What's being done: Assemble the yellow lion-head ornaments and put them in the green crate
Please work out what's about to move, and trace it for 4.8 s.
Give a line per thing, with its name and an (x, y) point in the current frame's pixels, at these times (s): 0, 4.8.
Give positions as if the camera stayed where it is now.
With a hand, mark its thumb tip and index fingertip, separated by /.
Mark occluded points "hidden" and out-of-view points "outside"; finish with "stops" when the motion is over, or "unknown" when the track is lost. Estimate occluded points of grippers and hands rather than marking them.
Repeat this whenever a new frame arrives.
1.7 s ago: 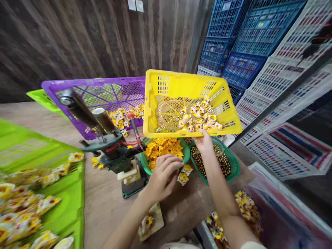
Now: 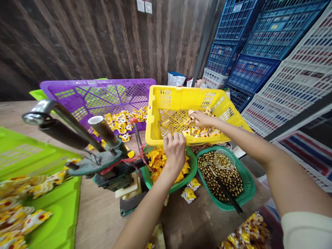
yellow plastic crate: (193, 116) (144, 163)
left hand: (178, 139)/(180, 141) outside/(142, 237)

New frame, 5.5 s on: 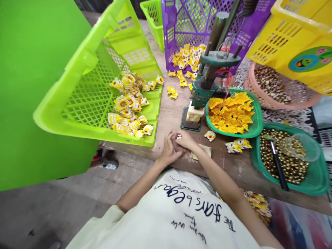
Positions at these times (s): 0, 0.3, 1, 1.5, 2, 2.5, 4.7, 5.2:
handful of small white and red pompom pins: (178, 137) (178, 140) (184, 143) (175, 142) stops
left hand: (184, 150)/(175, 134) (185, 151)/(177, 132) (186, 150)/(182, 135) (186, 141)/(188, 138) (194, 145)/(196, 142) (197, 145)/(202, 142) (201, 130)/(201, 125) (201, 147)/(196, 145)
right hand: (177, 141)/(176, 138) (177, 145)/(173, 142) (201, 137)/(195, 134) (210, 149)/(208, 148) (198, 144)/(196, 146) (198, 144)/(198, 145) unknown

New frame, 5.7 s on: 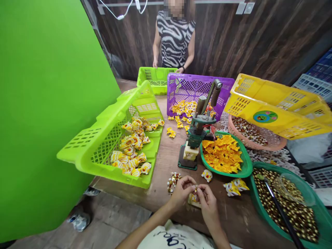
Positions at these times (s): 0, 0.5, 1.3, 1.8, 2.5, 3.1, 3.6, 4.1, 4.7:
single white pompom pin: (196, 187) (195, 187) (194, 187) (191, 187) (207, 193) stops
left hand: (196, 189)/(195, 185) (195, 187)/(194, 185) (193, 187)/(193, 185) (189, 185)/(191, 185) (180, 188)/(181, 175) (180, 187)/(181, 176) (180, 185)/(181, 176) (183, 189)/(184, 176) (185, 191)/(184, 176)
right hand: (198, 189)/(196, 190) (197, 189)/(195, 191) (195, 189)/(193, 191) (196, 189)/(193, 190) (209, 198)/(209, 196) (210, 196)/(209, 196) (209, 196)/(208, 194) (209, 195)/(207, 193) (210, 197)/(209, 195)

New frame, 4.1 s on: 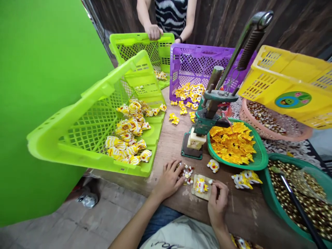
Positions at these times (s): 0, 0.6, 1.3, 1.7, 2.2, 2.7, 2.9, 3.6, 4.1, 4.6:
single white pompom pin: (211, 182) (212, 181) (213, 181) (213, 190) (217, 192) (212, 191) (213, 191) (211, 191) (213, 186) (209, 180)
left hand: (186, 177)/(186, 164) (188, 180)/(187, 164) (179, 151)/(178, 141) (181, 117)/(179, 115) (164, 116)/(168, 112) (161, 114)/(168, 107) (161, 113)/(167, 108) (176, 121)/(175, 116) (199, 179)/(201, 169) (207, 191)/(208, 179)
right hand: (214, 185)/(213, 183) (216, 187)/(214, 186) (217, 189)/(215, 186) (216, 197)/(216, 194) (217, 197)/(221, 197) (213, 196)/(214, 195) (214, 196)/(214, 195) (214, 196)/(214, 192) (217, 192)/(215, 189) (212, 185)/(211, 184)

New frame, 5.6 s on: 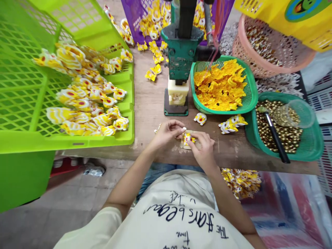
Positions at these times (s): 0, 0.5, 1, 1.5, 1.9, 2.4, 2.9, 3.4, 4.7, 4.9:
small black-handled hammer: (275, 136) (275, 136) (275, 136) (275, 136) (275, 136) (275, 136) (262, 140) (245, 144) (210, 151) (220, 150)
single white pompom pin: (185, 129) (190, 133) (189, 129) (189, 129) (187, 132) (187, 133) (188, 133) (188, 133) (188, 134) hidden
left hand: (188, 130)/(185, 127) (192, 132)/(188, 131) (191, 129)/(189, 128) (191, 129)/(188, 128) (188, 131)/(182, 138) (189, 132)/(183, 137) (188, 131)/(183, 136) (188, 132)/(183, 136) (186, 132)/(182, 137) (185, 136)/(183, 134)
right hand: (189, 139)/(189, 137) (193, 134)/(191, 135) (190, 130)/(190, 131) stops

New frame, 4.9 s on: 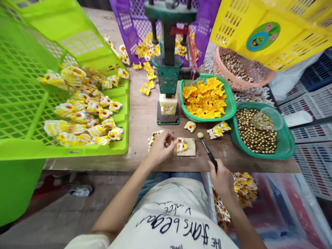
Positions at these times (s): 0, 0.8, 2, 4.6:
yellow plastic crate: (270, 31) (270, 31) outside (248, 59)
yellow lion-head ornament: (181, 146) (182, 146) (187, 141) (187, 141)
left hand: (176, 142)/(175, 140) (182, 151)/(185, 139) (189, 132)/(203, 125) (232, 68)/(238, 63)
right hand: (210, 162)/(210, 163) (196, 151)/(193, 147) (305, 14)/(308, 14) (261, 70)/(256, 64)

